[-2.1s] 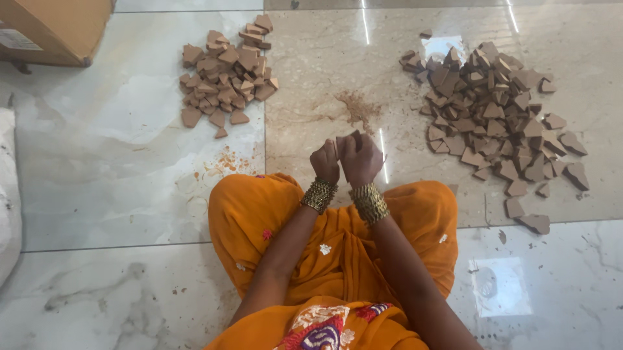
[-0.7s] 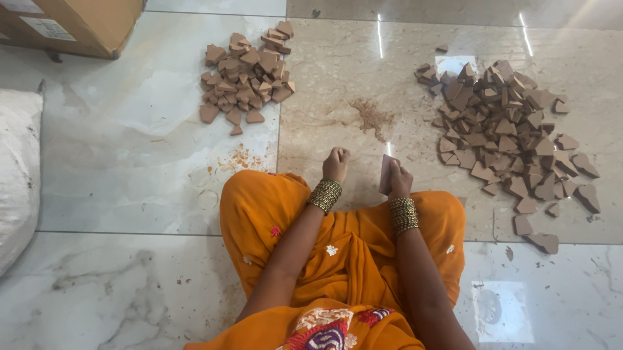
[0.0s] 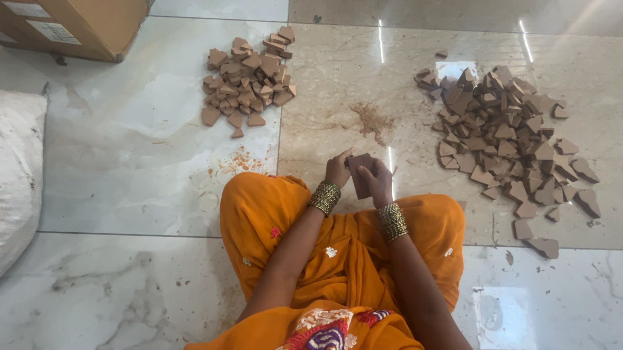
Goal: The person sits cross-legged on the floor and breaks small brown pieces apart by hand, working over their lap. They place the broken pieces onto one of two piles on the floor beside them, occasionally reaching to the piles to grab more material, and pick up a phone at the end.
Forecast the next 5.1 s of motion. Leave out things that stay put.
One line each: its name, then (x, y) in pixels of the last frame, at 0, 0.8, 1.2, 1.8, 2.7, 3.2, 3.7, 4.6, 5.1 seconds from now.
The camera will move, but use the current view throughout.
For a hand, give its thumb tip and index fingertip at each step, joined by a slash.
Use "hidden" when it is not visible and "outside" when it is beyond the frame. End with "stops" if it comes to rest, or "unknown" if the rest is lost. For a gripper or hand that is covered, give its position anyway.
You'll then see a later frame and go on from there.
dark brown sandpaper piece: (361, 175) (351, 182) (357, 176) (345, 173) (343, 166) (347, 160) (347, 164) (338, 164) (339, 166)
small flat brown piece: (348, 160) (340, 159) (333, 162) (334, 161) (334, 157) (339, 158) (337, 161) (329, 155) (329, 157)
left hand: (352, 161)/(358, 143) (329, 137)/(343, 158) (326, 138)/(334, 156) (326, 137)/(332, 156) (329, 137)/(335, 154) (337, 139)/(339, 151) (331, 140)/(339, 159) (326, 135)/(326, 149) (327, 134)/(324, 151)
right hand: (359, 167)/(365, 162) (350, 175)/(353, 171) (355, 160)/(357, 163) (343, 160)/(348, 162) (342, 155)/(348, 158) (347, 152)/(353, 154) (349, 152)/(354, 156) (338, 152)/(345, 155) (337, 155)/(344, 157)

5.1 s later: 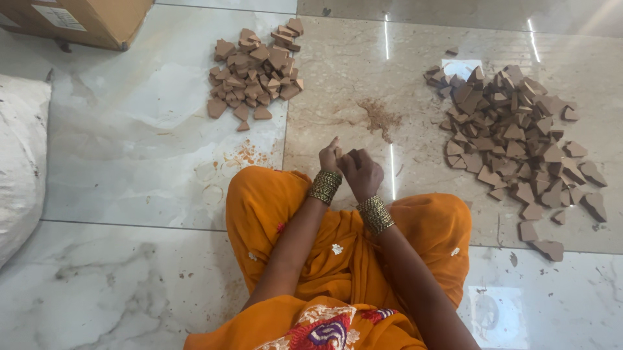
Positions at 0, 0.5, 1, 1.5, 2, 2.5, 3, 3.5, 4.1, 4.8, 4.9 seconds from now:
dark brown sandpaper piece: (349, 162) (351, 159) (355, 153) (354, 148) (350, 153) (360, 150) (366, 160) (363, 163) (347, 157) stops
left hand: (338, 130)/(334, 147) (343, 133)/(349, 136) (348, 135)/(356, 132) (345, 139)/(350, 141) (343, 138)/(348, 142) (346, 130)/(345, 147) (329, 130)/(343, 145) (334, 129)/(342, 142) (319, 129)/(336, 153) (318, 130)/(336, 150) (323, 130)/(340, 150)
right hand: (347, 152)/(354, 154) (350, 150)/(356, 153) (349, 144)/(355, 147) (351, 140)/(358, 141) (347, 143)/(353, 145) (360, 136)/(364, 138) (368, 145)/(373, 144) (363, 153)/(369, 146) (347, 156)/(349, 151) (344, 157)/(345, 155) (344, 158)/(344, 155)

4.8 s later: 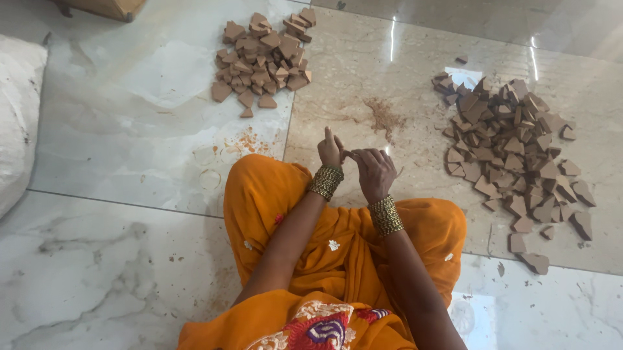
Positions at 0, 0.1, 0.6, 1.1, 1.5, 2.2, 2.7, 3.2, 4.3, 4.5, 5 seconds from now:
dark brown sandpaper piece: (354, 156) (357, 155) (359, 166) (360, 170) (361, 164) (366, 158) (358, 163) (357, 167) (399, 174) (399, 173) (404, 173)
small flat brown piece: (339, 146) (346, 146) (342, 148) (345, 150) (347, 149) (354, 149) (347, 148) (348, 149) (341, 156) (343, 152) (352, 147)
left hand: (327, 124)/(343, 146) (333, 124)/(347, 146) (328, 127)/(340, 132) (335, 129)/(349, 131) (340, 131)/(350, 131) (343, 130)/(353, 130) (340, 127)/(350, 124) (340, 128)/(351, 126) (348, 142)/(346, 143) (350, 150)/(347, 142) (354, 150)/(357, 144)
right hand: (354, 153)/(355, 152) (354, 154)/(354, 152) (363, 151)/(365, 153) (360, 154)/(365, 159) (361, 150)/(369, 153) (365, 147)/(372, 150) (358, 148)/(363, 148) (361, 150)/(366, 150) (407, 153)/(408, 161) (405, 153)/(408, 161) (411, 151)/(415, 162)

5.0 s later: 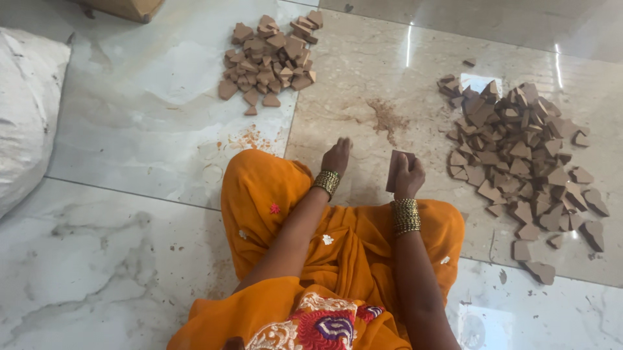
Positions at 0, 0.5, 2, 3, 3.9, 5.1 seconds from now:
dark brown sandpaper piece: (396, 170) (416, 164) (450, 165) (442, 173) (372, 161) (360, 169)
small angular brown piece: hidden hidden hidden hidden (362, 155) (347, 147)
left hand: (348, 147)/(351, 141) (344, 151)/(344, 155) (308, 85)/(287, 79) (354, 140)/(358, 138) (363, 135)/(373, 149) (339, 120)/(347, 117)
right hand: (402, 149)/(407, 160) (425, 143)/(422, 146) (446, 156)/(458, 150) (439, 160)/(452, 164) (374, 147)/(379, 142) (354, 154)/(355, 148)

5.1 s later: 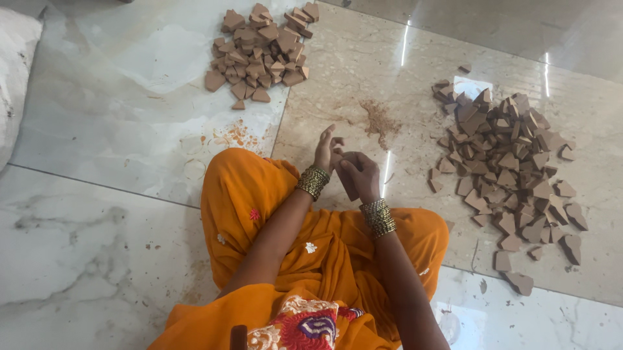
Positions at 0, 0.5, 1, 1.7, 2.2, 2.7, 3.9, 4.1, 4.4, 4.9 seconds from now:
dark brown sandpaper piece: (349, 178) (347, 170) (345, 167) (347, 166) (334, 176) (344, 171) (362, 169) (346, 175) (356, 162) (360, 154)
left hand: (329, 124)/(338, 120) (325, 131)/(333, 149) (336, 140)/(345, 135) (339, 137)/(350, 134) (337, 141)/(347, 132) (341, 142)/(351, 141) (327, 126)/(349, 135) (337, 126)/(351, 138) (350, 135)/(357, 143) (344, 134)/(355, 131)
right hand: (343, 162)/(345, 156) (348, 152)/(348, 152) (345, 150)/(347, 153) (346, 149)/(349, 151) (340, 155)/(343, 159) (342, 154)/(346, 157) (368, 149)/(370, 153) (352, 154)/(356, 157) (358, 140)/(362, 146) (360, 134)/(364, 139)

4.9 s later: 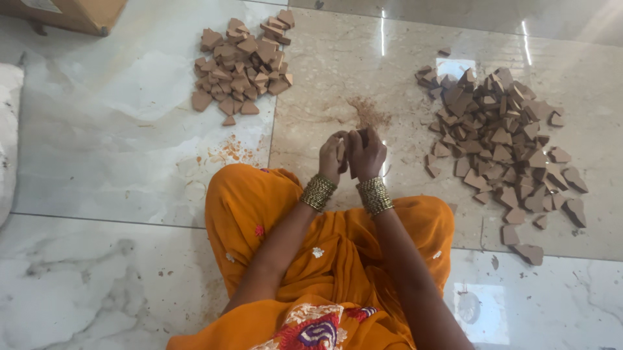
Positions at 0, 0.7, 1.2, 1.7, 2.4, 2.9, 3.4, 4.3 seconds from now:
dark brown sandpaper piece: (354, 154) (347, 163) (348, 155) (340, 172) (346, 161) (355, 165) (351, 164) (345, 161)
left hand: (335, 136)/(346, 131) (332, 135)/(343, 135) (332, 136)/(340, 133) (330, 136)/(339, 129) (338, 140)/(348, 133) (330, 130)/(343, 134) (337, 136)/(343, 135) (327, 130)/(334, 152)
right hand: (352, 134)/(356, 138) (350, 140)/(352, 147) (349, 136)/(353, 142) (344, 145)/(348, 152) (350, 138)/(354, 143) (363, 143)/(356, 148) (360, 144)/(356, 142) (346, 148)/(351, 142)

